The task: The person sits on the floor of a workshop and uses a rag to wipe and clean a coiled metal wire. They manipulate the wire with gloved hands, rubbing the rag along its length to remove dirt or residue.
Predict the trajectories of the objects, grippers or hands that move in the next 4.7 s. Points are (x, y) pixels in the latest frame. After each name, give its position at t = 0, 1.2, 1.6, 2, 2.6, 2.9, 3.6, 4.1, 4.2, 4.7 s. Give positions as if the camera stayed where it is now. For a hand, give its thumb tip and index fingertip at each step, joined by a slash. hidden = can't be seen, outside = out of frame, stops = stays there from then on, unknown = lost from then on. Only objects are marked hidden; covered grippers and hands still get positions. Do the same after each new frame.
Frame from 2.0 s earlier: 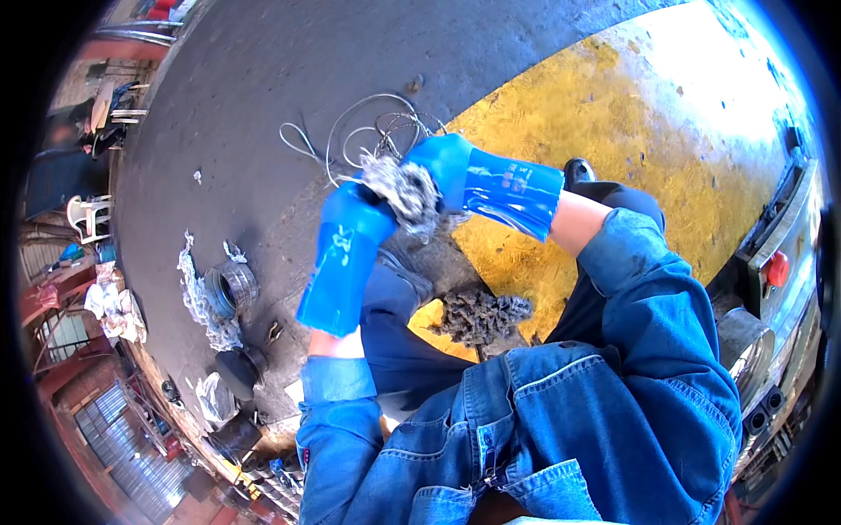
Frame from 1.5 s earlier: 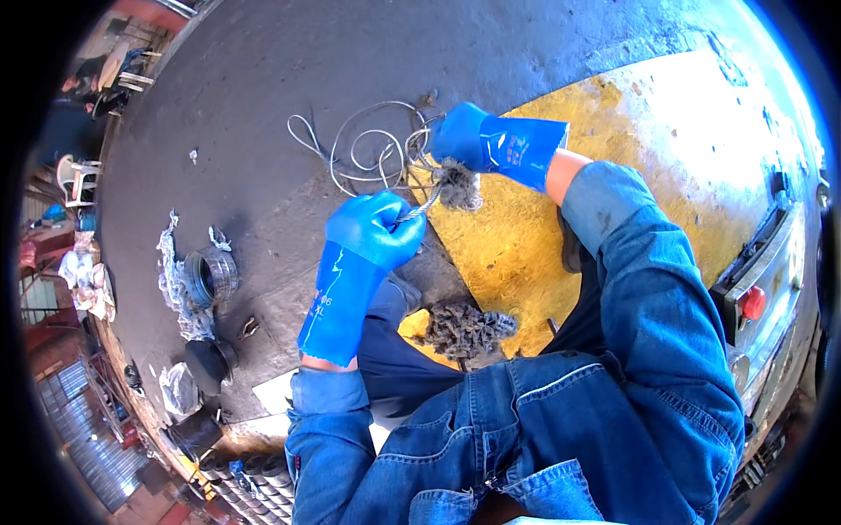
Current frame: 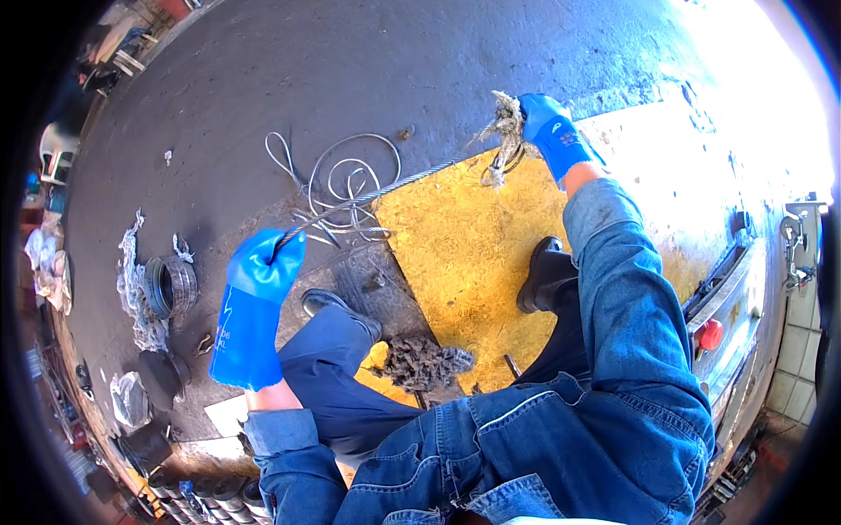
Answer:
dirty grey rag: (506, 131) (437, 165) (419, 176) (434, 211) (515, 142) (474, 174) (409, 198) (430, 181) (420, 188) (466, 138)
coiled metal wire cable: (355, 194) (353, 204) (345, 182) (359, 177) (377, 183) (391, 184) (378, 161) (380, 171) (378, 174) (390, 196)
left hand: (299, 239)/(289, 248) (325, 236)/(326, 205) (399, 210)/(383, 160) (417, 218)/(422, 176) (389, 239)/(386, 229) (374, 198)/(376, 206) (391, 191)/(392, 203) (383, 204)/(392, 227) (411, 223)/(407, 217) (393, 206)/(388, 212)
right hand: (521, 120)/(519, 111) (455, 157)/(453, 141) (442, 177)/(446, 161) (435, 213)/(435, 192) (510, 124)/(495, 119) (461, 168)/(462, 148) (415, 203)/(409, 181) (439, 181)/(443, 173) (446, 181)/(441, 172) (474, 131)/(457, 122)

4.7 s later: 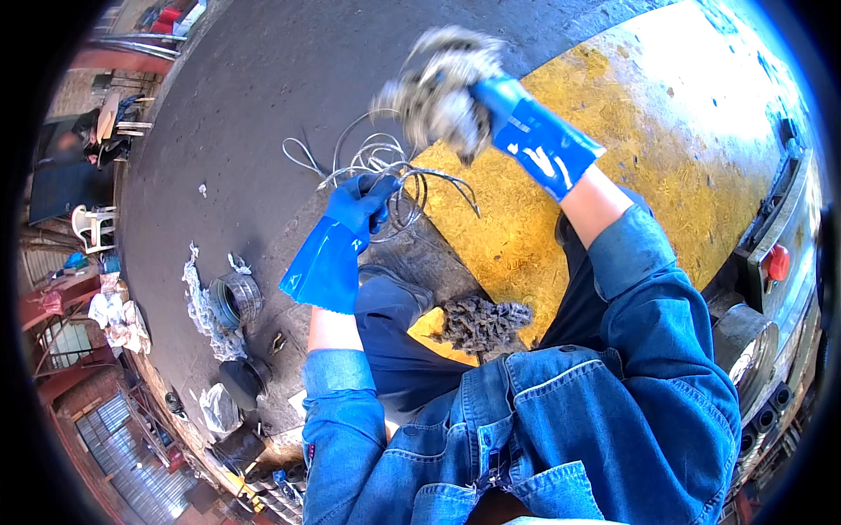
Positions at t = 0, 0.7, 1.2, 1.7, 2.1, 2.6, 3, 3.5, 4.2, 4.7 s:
dirty grey rag: (440, 94) (490, 155) (457, 203) (495, 184) (500, 225) (544, 201) (542, 195) (475, 159) (483, 173) (509, 164)
coiled metal wire cable: (388, 173) (368, 158) (362, 172) (381, 193) (352, 200) (311, 203) (309, 203) (323, 196) (371, 191) (390, 193)
left hand: (392, 182)/(392, 188) (319, 178)/(340, 178) (326, 191)/(347, 190) (331, 188)/(353, 186) (279, 191)/(299, 189) (235, 211)/(250, 202) (236, 217)/(250, 209) (254, 214)/(263, 211) (344, 204)/(359, 207) (392, 205)/(403, 213)
right hand: (445, 85)/(426, 82) (496, 152)/(493, 126) (433, 188)/(433, 194) (495, 171)/(497, 163) (503, 208)/(500, 205) (526, 211)/(504, 187) (522, 185)/(508, 175) (493, 159)/(498, 152) (488, 163)/(494, 165) (506, 160)/(501, 151)

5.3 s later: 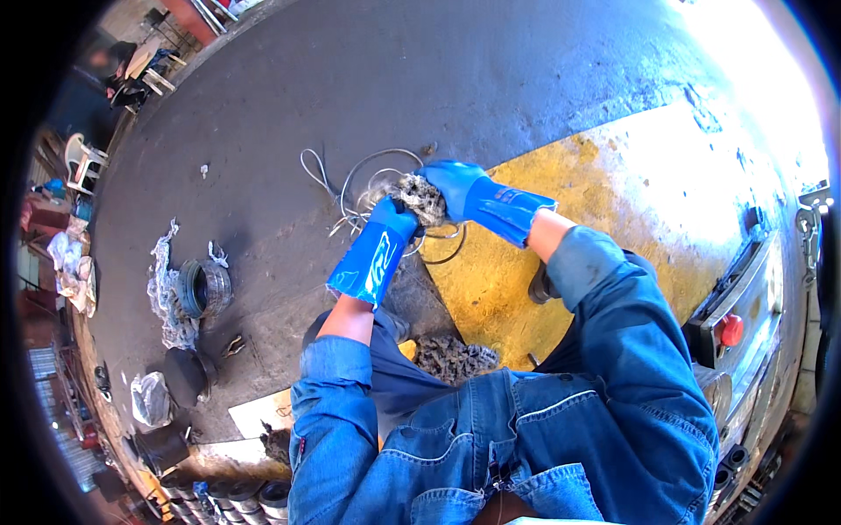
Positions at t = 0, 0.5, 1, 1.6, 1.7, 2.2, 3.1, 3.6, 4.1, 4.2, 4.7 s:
dirty grey rag: (415, 197) (464, 181) (487, 181) (473, 139) (419, 158) (414, 183) (478, 156) (479, 137) (468, 184) (471, 176) (467, 175)
coiled metal wire cable: (374, 190) (363, 184) (388, 186) (352, 192) (346, 199) (338, 213) (368, 179) (371, 181) (405, 213) (412, 205) (414, 192)
left hand: (418, 205)/(420, 204) (411, 181)/(420, 193) (364, 189)/(376, 200) (398, 191)/(399, 194) (404, 197)/(403, 195) (408, 193)/(406, 185) (339, 196)/(353, 202) (397, 194)/(395, 189) (303, 155)/(281, 140) (337, 164)/(332, 145) (441, 218)/(425, 197)
right hand: (433, 203)/(427, 179) (457, 190)/(467, 178) (480, 184)/(484, 182) (465, 154)/(462, 136) (431, 176)/(424, 149) (408, 187)/(407, 168) (482, 162)/(484, 160) (472, 130)/(466, 124) (460, 178)/(458, 161) (460, 174)/(456, 161) (457, 181)/(458, 167)

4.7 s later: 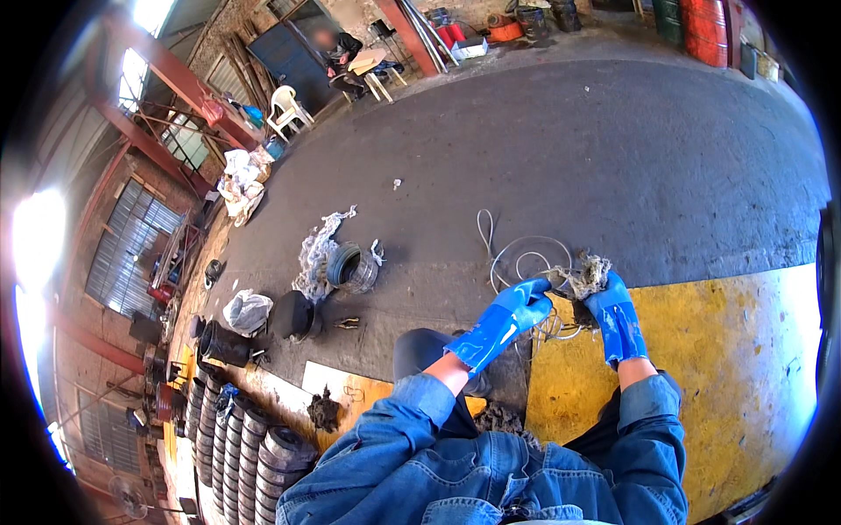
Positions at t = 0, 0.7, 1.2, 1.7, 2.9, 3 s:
coiled metal wire cable: (539, 276) (544, 321) (551, 300) (547, 288) (547, 315) (551, 314)
left hand: (547, 303)/(545, 283) (574, 251)/(577, 239) (555, 298)/(551, 260) (551, 306)/(545, 270) (567, 284)/(563, 251) (564, 287)/(558, 252)
right hand: (576, 281)/(583, 271) (586, 288)/(586, 278) (583, 293)/(593, 284) stops

